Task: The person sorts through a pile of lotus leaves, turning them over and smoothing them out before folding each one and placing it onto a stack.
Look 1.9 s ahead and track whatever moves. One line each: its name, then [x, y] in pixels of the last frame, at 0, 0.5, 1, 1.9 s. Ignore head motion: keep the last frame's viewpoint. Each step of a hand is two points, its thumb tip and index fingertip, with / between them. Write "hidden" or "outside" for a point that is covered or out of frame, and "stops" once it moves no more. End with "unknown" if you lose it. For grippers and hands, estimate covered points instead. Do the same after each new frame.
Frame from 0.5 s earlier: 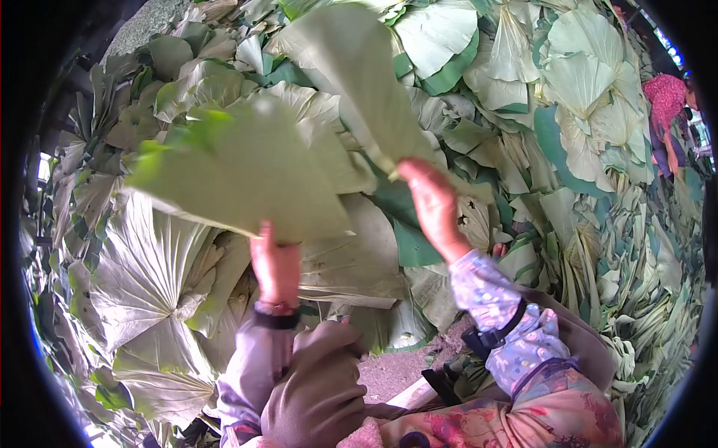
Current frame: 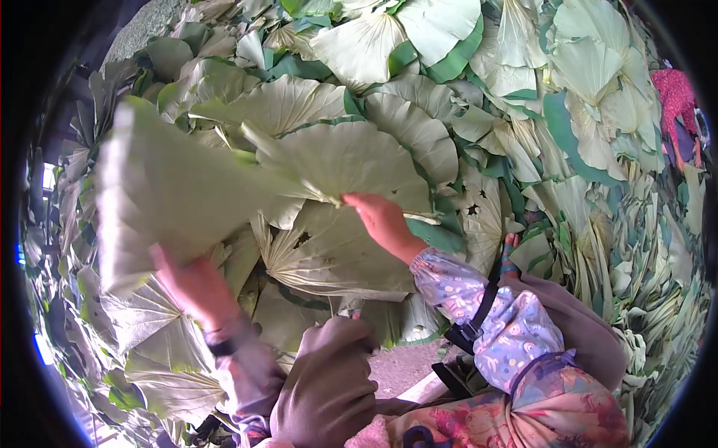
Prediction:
folded lotus leaf with prominent veins: [179, 190] [239, 177] [207, 174] [200, 194]
folded lotus leaf with small holes: [346, 166] [351, 211] stops
pale folded lotus leaf: [415, 132] [415, 132] [429, 83] [421, 139]
left hand: [161, 245]/[168, 228] [178, 246]/[184, 226] [163, 255]/[168, 235] [168, 260]/[173, 240]
right hand: [356, 214]/[345, 202] [449, 163]/[466, 154] [472, 93]/[471, 88] [503, 184]/[501, 184]

